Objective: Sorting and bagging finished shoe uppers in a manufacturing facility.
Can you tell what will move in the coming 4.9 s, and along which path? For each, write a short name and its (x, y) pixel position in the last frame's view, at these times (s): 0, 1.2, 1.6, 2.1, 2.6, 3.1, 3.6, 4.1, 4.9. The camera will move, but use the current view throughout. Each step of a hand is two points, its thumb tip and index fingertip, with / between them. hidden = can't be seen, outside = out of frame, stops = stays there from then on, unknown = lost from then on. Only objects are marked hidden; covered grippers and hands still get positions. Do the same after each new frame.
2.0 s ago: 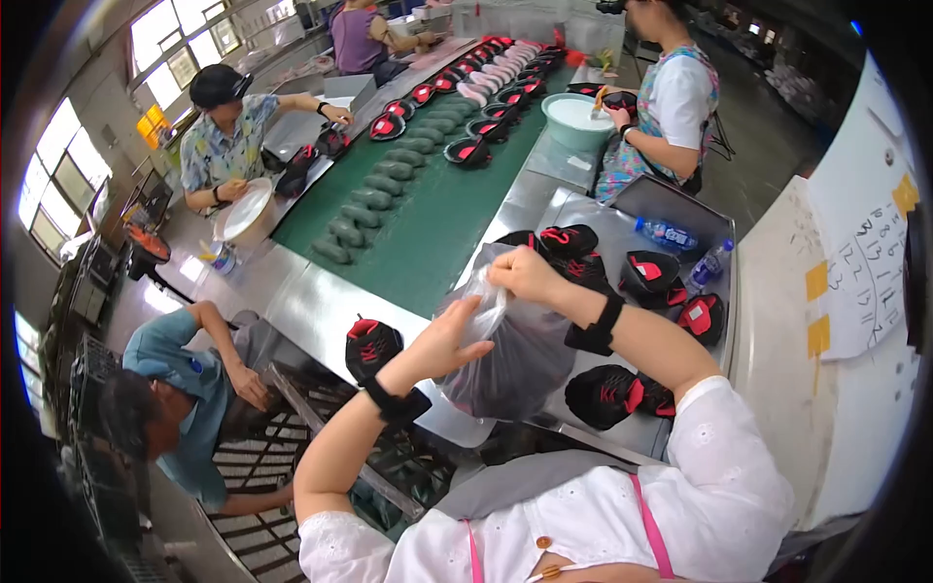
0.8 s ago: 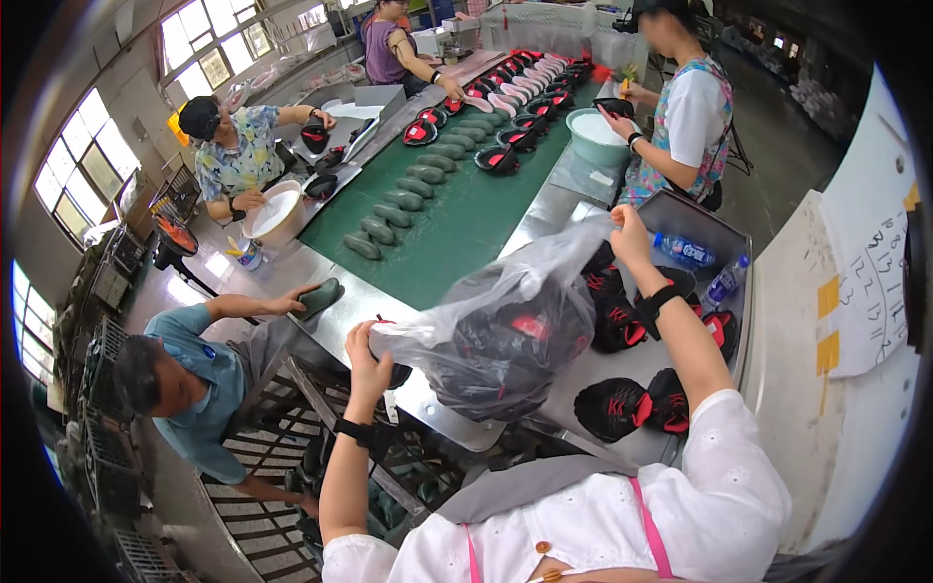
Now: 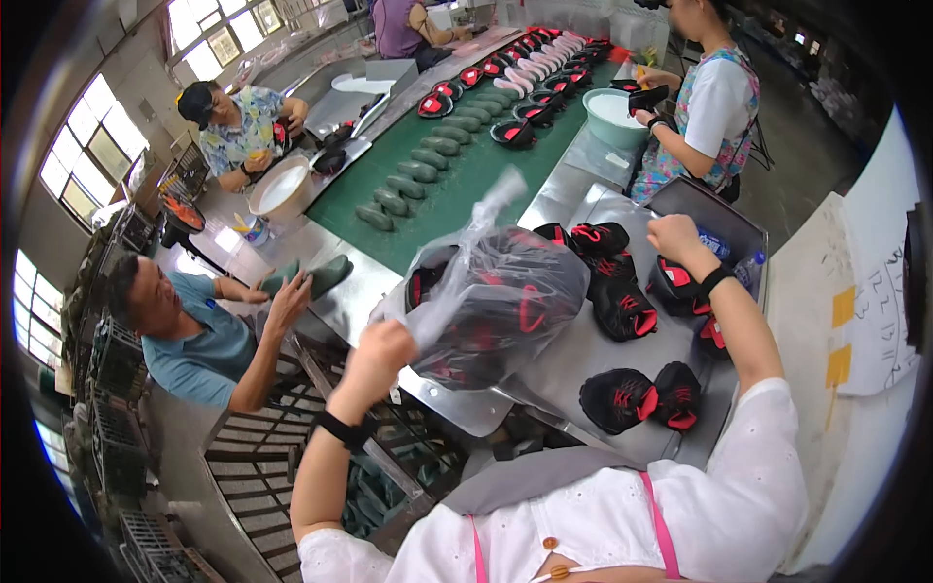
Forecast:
black and red shoe upper: hidden (500, 323) (502, 309) (559, 306) (525, 333) (524, 300) (637, 274) (608, 263) hidden
black and red shoe upper: hidden hidden hidden hidden (483, 336) (435, 299) (465, 283) (521, 298) (587, 280)
black and red shoe upper: hidden hidden hidden hidden (515, 255) (413, 247) (418, 239) (455, 239) (569, 254)
left hand: (406, 351)/(403, 351) (434, 334)/(414, 328) (477, 379)/(469, 351) (542, 384)/(546, 329) (484, 350)/(466, 291) (417, 311)/(415, 289) (427, 290)/(422, 270) (450, 281)/(465, 266) (553, 263)/(556, 249)
right hand: (654, 238)/(656, 235) (510, 280)/(502, 266) (472, 318)/(495, 286) (582, 293)/(559, 302) (578, 327)/(535, 313) (570, 297)/(546, 271) (674, 253)/(666, 231) (570, 293)/(570, 242) (609, 262)/(606, 243)

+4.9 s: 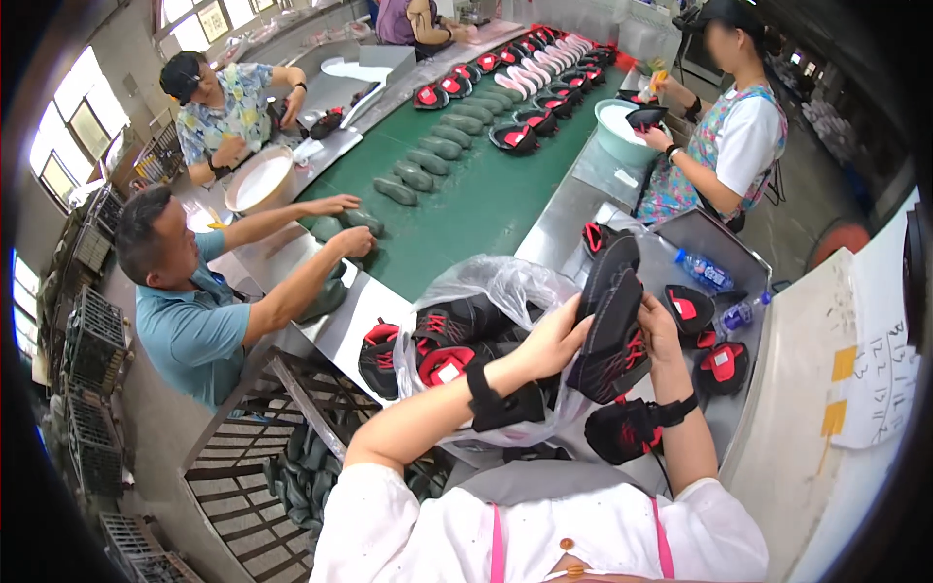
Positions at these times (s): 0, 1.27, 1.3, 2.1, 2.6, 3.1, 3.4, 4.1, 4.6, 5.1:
black and red shoe upper: (455, 367) (462, 371) (461, 369) (434, 359) (529, 325) (538, 286) (471, 296) (413, 325) (622, 319) (622, 323)
black and red shoe upper: (455, 321) (455, 321) (455, 321) (452, 327) (450, 330) (456, 340) (455, 336) (450, 327) (447, 321) (467, 298)
left hand: (594, 316)/(594, 298) (444, 360)/(454, 334) (442, 355)/(451, 334) (435, 345)/(451, 323) (416, 343)/(409, 322) (444, 326)/(429, 299) (435, 360)/(425, 305) (399, 327)/(394, 304) (433, 337)/(432, 325) (459, 277)/(454, 246)
right hand: (636, 307)/(630, 283) (638, 316)/(642, 297) (592, 322)/(583, 300) (453, 343)/(443, 326) (560, 306)/(550, 300) (580, 277)/(566, 270) (503, 263)/(488, 269) (436, 328)/(407, 276) (642, 280)/(640, 264) (526, 274)/(522, 249)

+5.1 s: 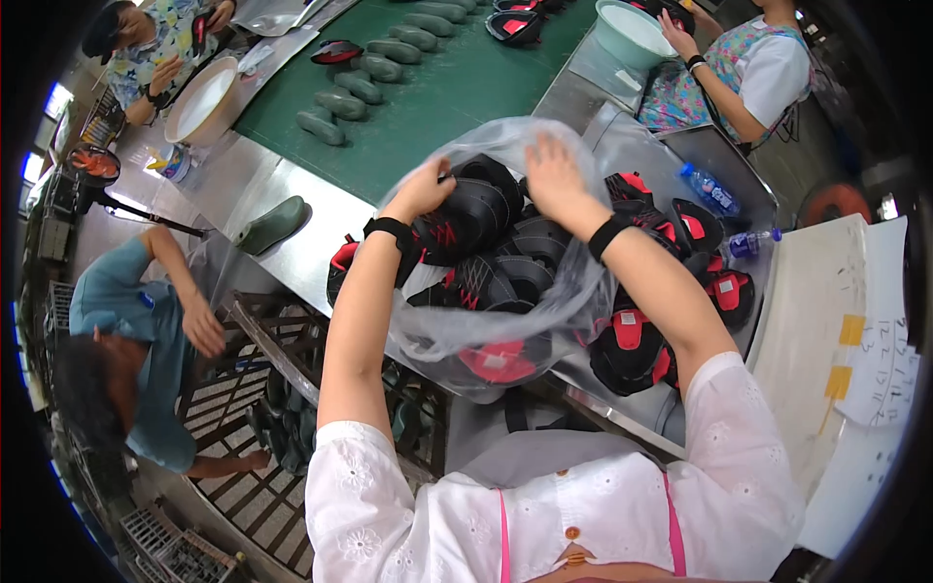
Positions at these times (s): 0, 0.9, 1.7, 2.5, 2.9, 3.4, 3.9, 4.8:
clear plastic bag: (499, 259) (488, 269) (488, 269) (488, 269) (483, 274) stops
black and red shoe upper: (466, 211) (408, 272) (379, 238) (284, 84) (314, 43) stops
black and red shoe upper: (481, 284) (481, 284) (498, 254) (253, 105) (278, 70) stops
black and red shoe upper: hidden hidden hidden (473, 290) (538, 260) (544, 263) (536, 245) (478, 254)
black and red shoe upper: hidden hidden hidden hidden hidden hidden (576, 234) (544, 275)
left hand: (453, 185)/(445, 148) (393, 281)/(387, 263) (336, 291)/(346, 264) (291, 97)/(285, 91) (513, 287)/(511, 240) (503, 299)/(538, 243) (493, 281)/(486, 230) (411, 240)/(429, 207)
right hand: (536, 181)/(531, 152) (467, 236)/(467, 224) (500, 235)/(489, 192) (523, 288)/(509, 270) (587, 304)/(556, 237) (590, 272)/(608, 220) (596, 314)/(595, 268) (571, 290)/(531, 239)

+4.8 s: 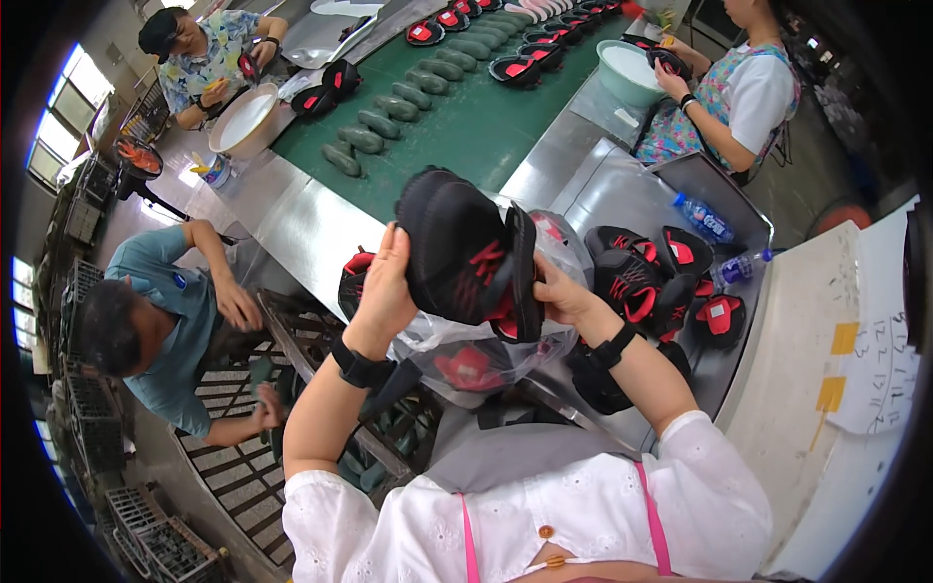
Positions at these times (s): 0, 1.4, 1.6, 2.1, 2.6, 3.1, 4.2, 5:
clear plastic bag: (488, 313) (488, 313) (488, 313) (495, 303) (495, 304) (494, 293) (498, 304) (498, 304)
black and red shoe upper: (452, 245) (313, 108) (296, 115) (330, 110) stops
black and red shoe upper: hidden hidden hidden (518, 273) (539, 262) (511, 246) (399, 266) (413, 268)
black and red shoe upper: hidden hidden hidden (471, 243) (471, 243) (464, 235) (375, 225) (388, 230)
black and red shoe upper: hidden hidden hidden hidden hidden hidden (521, 309) (525, 334)
left hand: (401, 230)/(419, 209) (290, 131)/(289, 127) (298, 112)/(307, 115) (498, 289)/(497, 249) (478, 307)/(489, 302) (488, 263)/(491, 249) (357, 276)/(365, 262) (371, 280)/(382, 267)
right hand: (536, 287)/(510, 248) (480, 288)/(470, 254) (486, 311)/(475, 296) (559, 291)/(557, 247) (568, 249)/(570, 248) (540, 228)/(543, 233) (541, 338)/(515, 288) (548, 344)/(544, 317)

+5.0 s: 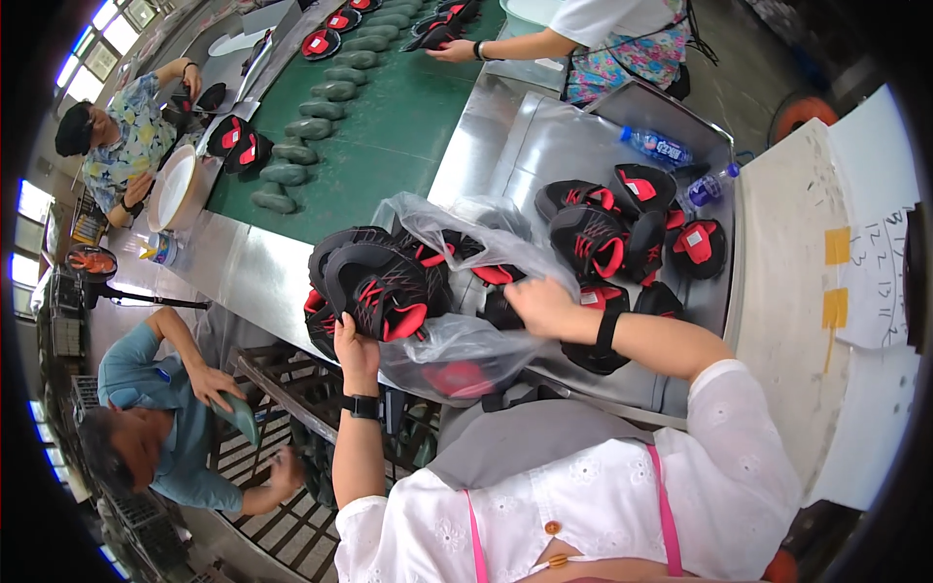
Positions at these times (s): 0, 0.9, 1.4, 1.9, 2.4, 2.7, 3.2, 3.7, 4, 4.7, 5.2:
clear plastic bag: (474, 306) (474, 306) (474, 306) (474, 306) (474, 306) (474, 306) (474, 306) (460, 288) (454, 297) (433, 308) (433, 308)
black and red shoe upper: (376, 291) (638, 180) (665, 210) (399, 242) (295, 320) (279, 213) (230, 152) (247, 176) stops
black and red shoe upper: (343, 255) (452, 262) (580, 272) (486, 291) (380, 258) (293, 152) (246, 128) (263, 148) stops
black and red shoe upper: (507, 303) (649, 153) (586, 250) (507, 184) (523, 185) stops
black and red shoe upper: hidden hidden hidden hidden hidden hidden hidden (446, 303) (449, 300) (490, 257) (565, 260)
left hand: (343, 312)/(349, 295) (527, 178)/(521, 168) (545, 294)/(534, 237) (462, 313)/(429, 267) (473, 333)/(471, 276) (381, 231)/(356, 210) (279, 163)/(275, 152) (431, 378)/(435, 354) (449, 386)/(444, 360) (434, 334)/(420, 305) (406, 317)/(394, 308)
right hand: (528, 319)/(517, 294) (707, 166)/(695, 129) (587, 248)/(580, 197) (531, 210)/(527, 162) (490, 318)/(484, 315) (448, 216)/(407, 180) (507, 298)/(495, 288) (507, 378)/(488, 370) (474, 320)/(470, 276) (538, 205)/(521, 186) (570, 227)/(554, 221)

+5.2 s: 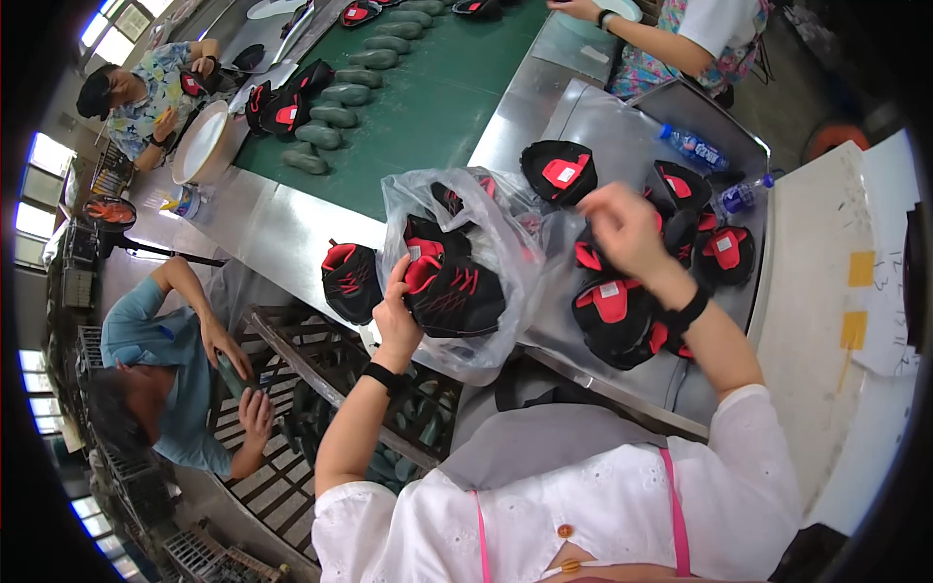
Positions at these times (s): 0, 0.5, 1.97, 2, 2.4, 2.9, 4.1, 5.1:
clear plastic bag: (464, 270) (464, 270) (464, 270) (464, 270) (464, 270) (440, 259) (460, 225) (458, 244)
black and red shoe upper: (455, 296) (496, 264) (494, 229) (505, 221) (600, 203) hidden hidden hidden
black and red shoe upper: (430, 245) (430, 245) (423, 266) (436, 256) (520, 222) (424, 308) (465, 283) (449, 313)
left hand: (420, 290)/(410, 278) (475, 320)/(460, 303) (411, 222)/(438, 216) (424, 217)/(454, 212) (486, 251)/(495, 229) (395, 315)/(390, 297) (433, 294)/(420, 303) (425, 309)/(430, 313)
right hand: (603, 214)/(588, 206) (523, 248)/(521, 230) (529, 251)/(539, 231) (529, 254)/(540, 233) (615, 225)/(611, 221) (465, 276)/(459, 265) (580, 169)/(573, 157) (506, 244)/(509, 240)

